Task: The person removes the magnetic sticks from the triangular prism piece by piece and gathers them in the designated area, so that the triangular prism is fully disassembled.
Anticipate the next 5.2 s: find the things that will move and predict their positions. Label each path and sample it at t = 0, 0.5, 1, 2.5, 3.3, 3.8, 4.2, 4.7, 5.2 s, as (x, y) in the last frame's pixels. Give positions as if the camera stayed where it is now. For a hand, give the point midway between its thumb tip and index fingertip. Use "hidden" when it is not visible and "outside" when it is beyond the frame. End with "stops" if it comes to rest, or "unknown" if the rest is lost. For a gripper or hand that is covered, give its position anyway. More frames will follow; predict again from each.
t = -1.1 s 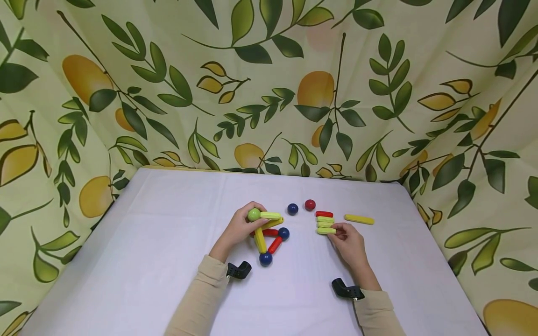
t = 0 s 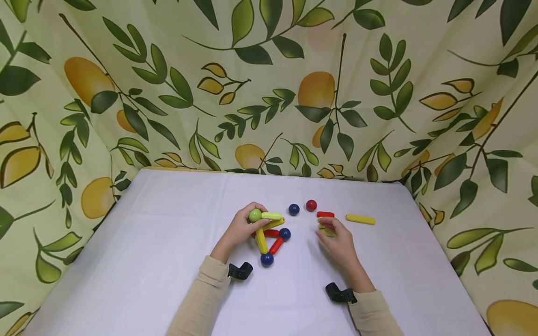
short light green magnetic stick: (272, 216) (272, 216) (271, 215) (327, 227) (332, 237) stops
left hand: (270, 218) (270, 218) (270, 218) (265, 213) (260, 217) stops
right hand: (321, 227) (293, 220) (276, 217) (333, 229) (341, 240) (342, 236) (313, 227) (282, 222) (284, 226)

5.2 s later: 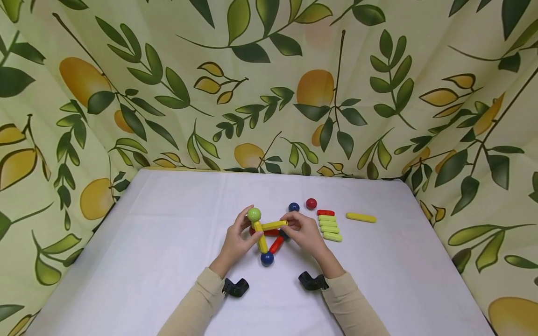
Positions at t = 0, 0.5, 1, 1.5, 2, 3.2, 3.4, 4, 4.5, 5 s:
long yellow magnetic stick: (274, 225) (285, 217) (329, 213) (363, 218) (363, 223) stops
left hand: (260, 221) (260, 221) (259, 220) (259, 220) (259, 221) (262, 228) (263, 229) (268, 232) stops
right hand: (283, 226) (297, 216) (342, 212) (378, 219) (380, 224) (342, 217) (312, 226) (285, 237) stops

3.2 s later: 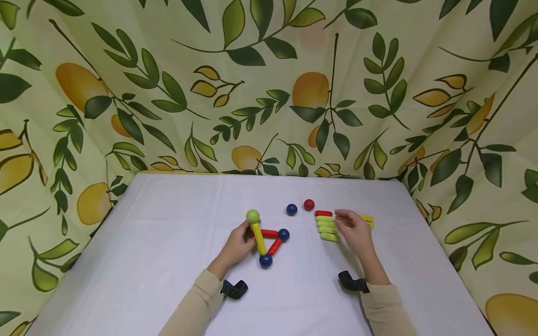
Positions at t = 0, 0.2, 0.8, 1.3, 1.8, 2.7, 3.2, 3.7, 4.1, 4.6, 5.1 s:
dark blue magnetic ball: (283, 234) (283, 234) (284, 234) (284, 236) (284, 236) (291, 234) (301, 220) stops
right hand: (339, 218) (309, 226) (283, 238) (282, 240) (281, 240) (287, 238) (299, 220) (302, 217) (304, 213) (278, 217) (254, 216)

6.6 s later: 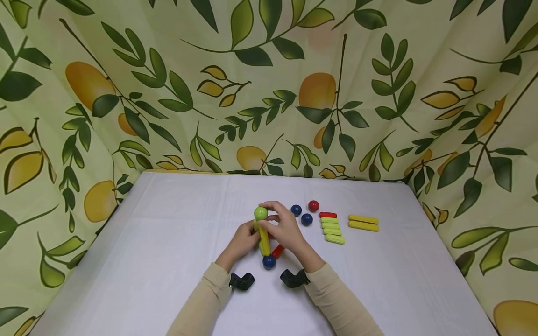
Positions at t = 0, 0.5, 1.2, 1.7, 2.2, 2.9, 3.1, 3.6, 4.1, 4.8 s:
light green magnetic ball: (261, 214) (283, 214) (287, 220) stops
short light green magnetic stick: (256, 225) (256, 225) (256, 225) (256, 225) (256, 225) (257, 221) (258, 221) (261, 223) (265, 220) (306, 229)
right hand: (261, 215) (284, 215) (288, 221) (288, 219) (283, 219) (262, 223) (260, 223) (262, 225) (268, 219) (314, 228)

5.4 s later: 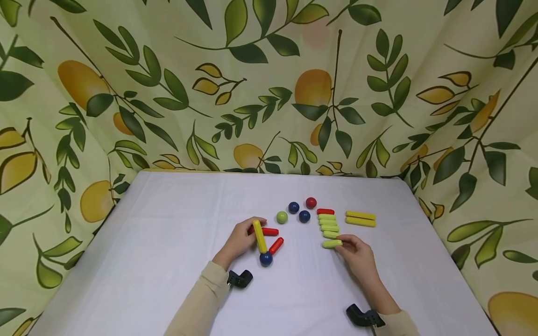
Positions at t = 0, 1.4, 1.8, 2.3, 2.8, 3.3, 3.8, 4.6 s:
long yellow magnetic stick: (260, 237) (260, 237) (260, 237) (260, 237) (263, 236) (269, 228) (322, 217) (362, 226)
right hand: (341, 245) (288, 232) (265, 228) (257, 228) (262, 229) (277, 221) (334, 213) (378, 227)

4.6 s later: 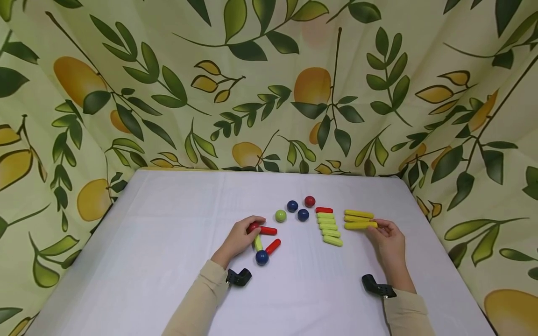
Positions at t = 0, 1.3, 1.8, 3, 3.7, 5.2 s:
short red magnetic stick: (272, 246) (272, 246) (272, 246) (274, 247) (277, 244) (338, 250)
right hand: (376, 225) (370, 222) (310, 230) (276, 249) (279, 246) (343, 252)

